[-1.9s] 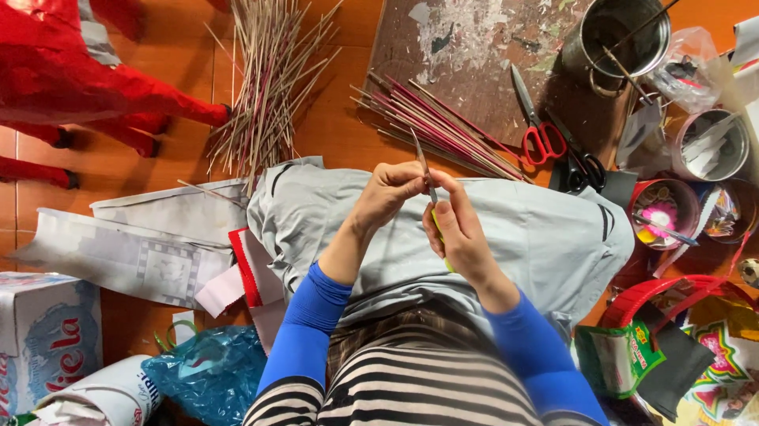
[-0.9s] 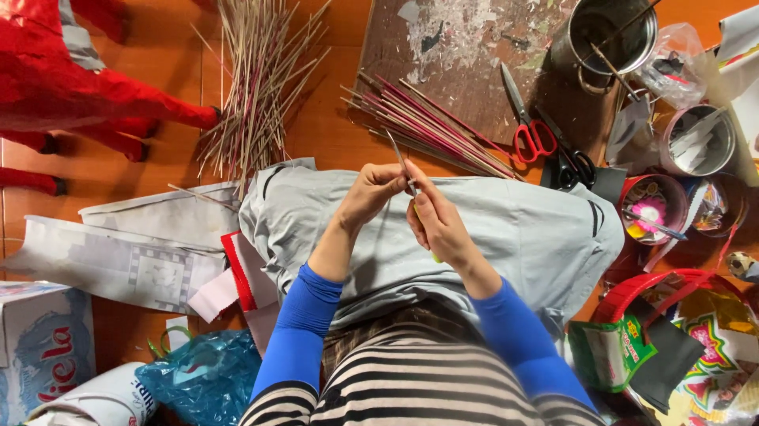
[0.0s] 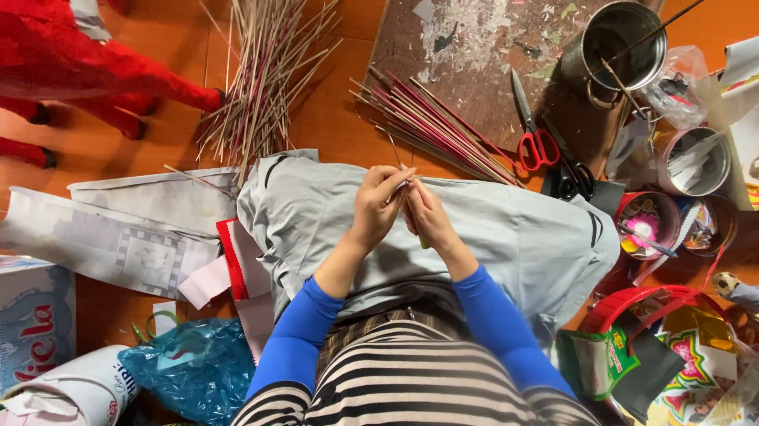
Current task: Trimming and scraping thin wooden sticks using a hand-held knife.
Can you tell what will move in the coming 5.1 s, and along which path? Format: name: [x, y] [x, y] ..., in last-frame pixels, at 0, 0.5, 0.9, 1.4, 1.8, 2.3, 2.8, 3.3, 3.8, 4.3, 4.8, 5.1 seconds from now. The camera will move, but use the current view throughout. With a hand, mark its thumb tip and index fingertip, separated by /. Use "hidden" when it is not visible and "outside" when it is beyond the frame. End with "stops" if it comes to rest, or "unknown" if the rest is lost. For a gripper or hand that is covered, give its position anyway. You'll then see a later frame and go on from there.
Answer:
knife with lime-green handle: [403, 178] [401, 187] [408, 189] [453, 159] [493, 132] [430, 161] [425, 203] [420, 216] [422, 217] [423, 217] [428, 210] [427, 200]
thin wooden stick: [403, 180] [398, 181] [314, 128] hidden hidden hidden hidden hidden hidden hidden hidden hidden
thin wooden stick: hidden hidden hidden hidden hidden [387, 142] [398, 176] [400, 187] [401, 187] [404, 190] [413, 192] [412, 183]
left hand: [409, 190]/[412, 170] [399, 184]/[402, 175] [340, 134]/[350, 134] [244, 90]/[236, 72] [281, 103]/[266, 86] [352, 112]/[351, 99] [397, 176]/[395, 167] [400, 188]/[403, 179] [402, 188]/[404, 182] [402, 191]/[409, 181] [406, 197]/[417, 187] [411, 185]/[420, 182]
right hand: [411, 184]/[396, 175] [401, 182]/[390, 177] [408, 182]/[400, 174] [460, 156]/[459, 147] [500, 145]/[500, 139] [429, 168]/[432, 162] [440, 199]/[408, 186] [426, 216]/[407, 188] [428, 217]/[409, 186] [427, 219]/[412, 187] [434, 211]/[424, 194] [431, 201]/[418, 172]

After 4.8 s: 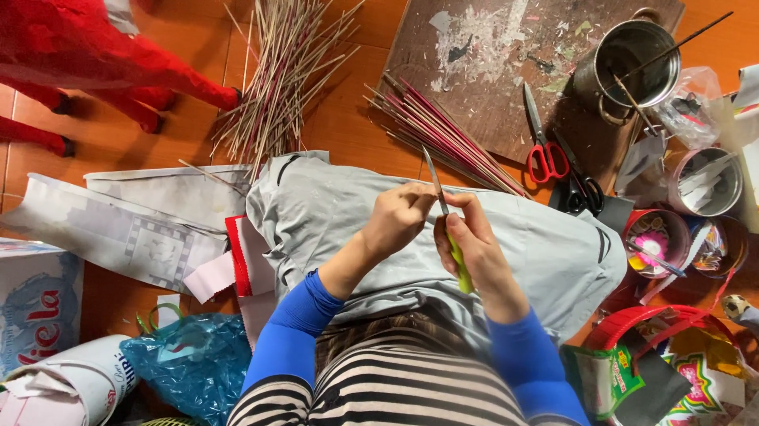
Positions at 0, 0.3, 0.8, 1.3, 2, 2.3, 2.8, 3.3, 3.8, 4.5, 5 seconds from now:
knife with lime-green handle: [446, 215] [446, 205] [423, 192] [414, 197] [442, 183] [483, 142] [480, 143] [412, 159] [439, 209] [433, 216] [434, 216]
thin wooden stick: [432, 196] [430, 188] [409, 181] [412, 170] hidden hidden hidden hidden hidden hidden hidden
thin wooden stick: hidden hidden hidden hidden hidden hidden [475, 122] [379, 137] [415, 173] [417, 186] [420, 187]
left hand: [425, 200]/[437, 192] [429, 190]/[437, 187] [418, 175]/[424, 169] [411, 176]/[412, 164] [282, 78]/[279, 66] [287, 90]/[263, 62] [347, 150]/[342, 152] [358, 114]/[362, 100] [412, 177]/[416, 162] [416, 193]/[420, 181] [420, 191]/[420, 183]
right hand: [452, 216]/[443, 199] [451, 206]/[439, 177] [425, 189]/[418, 165] [416, 184]/[402, 180] [424, 171]/[429, 155] [482, 138]/[481, 136] [481, 136]/[483, 139] [414, 171]/[414, 157] [459, 205]/[427, 199] [443, 217]/[423, 194] [442, 218]/[426, 190]

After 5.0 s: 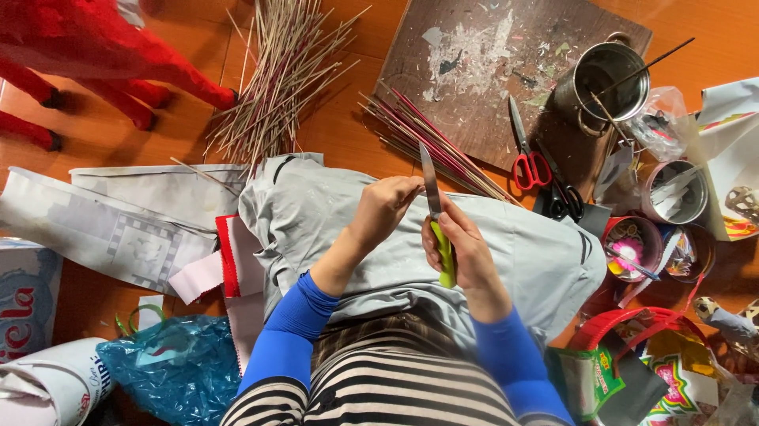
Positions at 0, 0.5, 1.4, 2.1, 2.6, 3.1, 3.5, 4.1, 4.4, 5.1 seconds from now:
knife with lime-green handle: [435, 214] [436, 218] [438, 213] [447, 233] [440, 222] [424, 208] [416, 210] [411, 201] [411, 199] [414, 222]
thin wooden stick: [421, 187] [423, 190] [425, 190] [423, 210] [425, 208] [399, 208] [396, 204] [402, 179] [410, 179] [283, 85]
left hand: [421, 191]/[422, 183] [423, 192]/[420, 184] [423, 191]/[427, 180] [423, 211]/[423, 213] [426, 213]/[431, 209] [408, 192]/[413, 196] [399, 185]/[408, 192] [401, 182]/[409, 186] [398, 172]/[403, 162] [283, 81]/[292, 79]
right hand: [443, 215]/[427, 190] [444, 217]/[427, 191] [444, 214]/[432, 190] [454, 232]/[441, 218] [445, 220]/[434, 202] [430, 205]/[414, 182] [420, 203]/[407, 183] [414, 191]/[403, 173] [415, 192]/[406, 178] [410, 200]/[406, 189]

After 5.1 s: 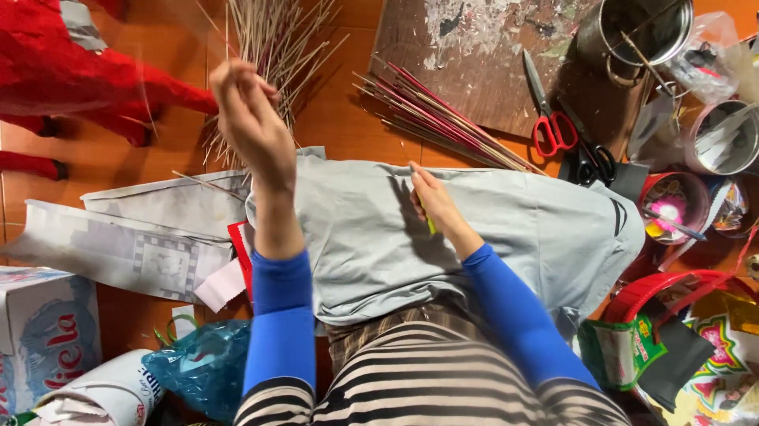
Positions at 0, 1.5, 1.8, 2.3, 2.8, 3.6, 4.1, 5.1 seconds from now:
knife with lime-green handle: [421, 199] [450, 167] [411, 198] [410, 204] [411, 203] [420, 203] [441, 227] [420, 173]
thin red-tinted wooden stick: hidden [366, 156] [390, 168] [391, 178] [395, 182] [405, 178] [425, 201] [413, 170]
left hand: [242, 76]/[251, 73] [366, 156]/[366, 140] [391, 171]/[392, 162] [393, 180]/[395, 169] [394, 182]/[398, 174] [402, 186]/[409, 176] [423, 199]/[428, 203] [410, 164]/[420, 170]
right hand: [414, 177]/[409, 163] [433, 174]/[430, 146] [420, 198]/[399, 169] [416, 208]/[399, 178] [415, 209]/[401, 180] [428, 201]/[415, 194] [448, 219]/[432, 217] [421, 189]/[417, 154]

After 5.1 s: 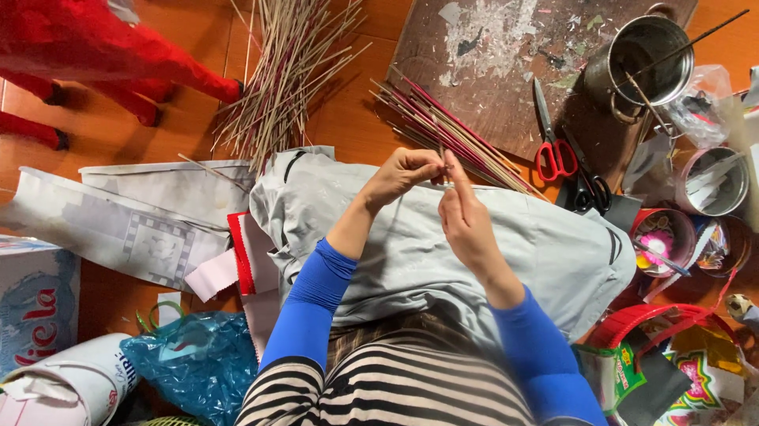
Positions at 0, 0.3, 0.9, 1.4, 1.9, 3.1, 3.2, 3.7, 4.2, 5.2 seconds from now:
knife with lime-green handle: [446, 178] [442, 181] [444, 186] [441, 175] [438, 192] [450, 197] [451, 197] [455, 198] [455, 198] [442, 190]
thin red-tinted wooden stick: [436, 175] [421, 180] [436, 170] [440, 164] [441, 169] [491, 151] [496, 151] [517, 145] [524, 142] [382, 92]
left hand: [435, 169]/[442, 176] [431, 172]/[436, 179] [433, 169]/[441, 173] [432, 169]/[440, 169] [431, 172]/[436, 175] [435, 174]/[435, 182] [434, 174]/[435, 183] [434, 177]/[437, 184] [439, 179]/[442, 186] [386, 98]/[388, 91]
right hand: [445, 193]/[444, 160] [442, 193]/[441, 164] [446, 186]/[438, 163] [440, 184]/[440, 159] [440, 187]/[437, 166] [452, 188]/[438, 177] [455, 187]/[439, 178] [460, 187]/[446, 185] [461, 187]/[447, 189] [441, 186]/[432, 181]

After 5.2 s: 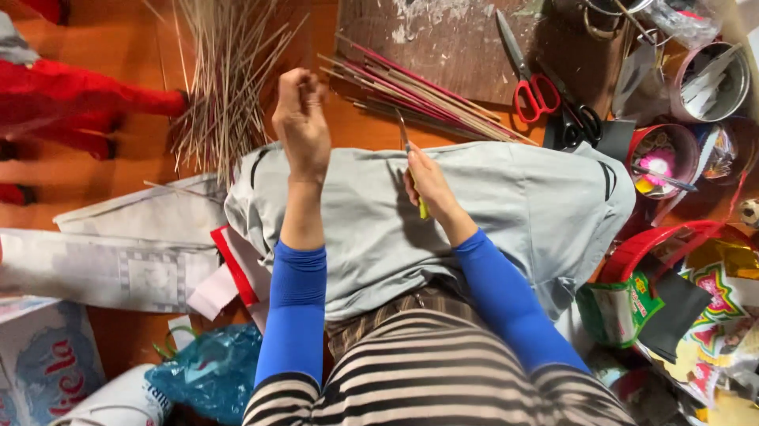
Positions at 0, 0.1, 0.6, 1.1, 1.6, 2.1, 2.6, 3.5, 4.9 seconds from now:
knife with lime-green handle: [412, 163] [423, 161] [422, 153] [421, 144] [420, 133] [410, 189] [407, 200] [404, 195] [393, 187]
thin red-tinted wooden stick: hidden hidden hidden [449, 101] [374, 115] [380, 166] [383, 172] [382, 174] [386, 161]
left hand: [312, 86]/[311, 78] [285, 84]/[282, 68] [316, 108]/[302, 89] [350, 126]/[349, 120] [326, 100]/[330, 91] [379, 167]/[378, 158] [383, 174]/[381, 165] [380, 176]/[383, 165] [383, 159]/[393, 157]
right hand: [408, 159]/[400, 156] [412, 154]/[413, 141] [470, 101]/[468, 101] [460, 102]/[461, 100] [418, 141]/[417, 124] [421, 187]/[394, 166] [419, 199]/[394, 173] [410, 200]/[390, 171] [395, 187]/[379, 152]

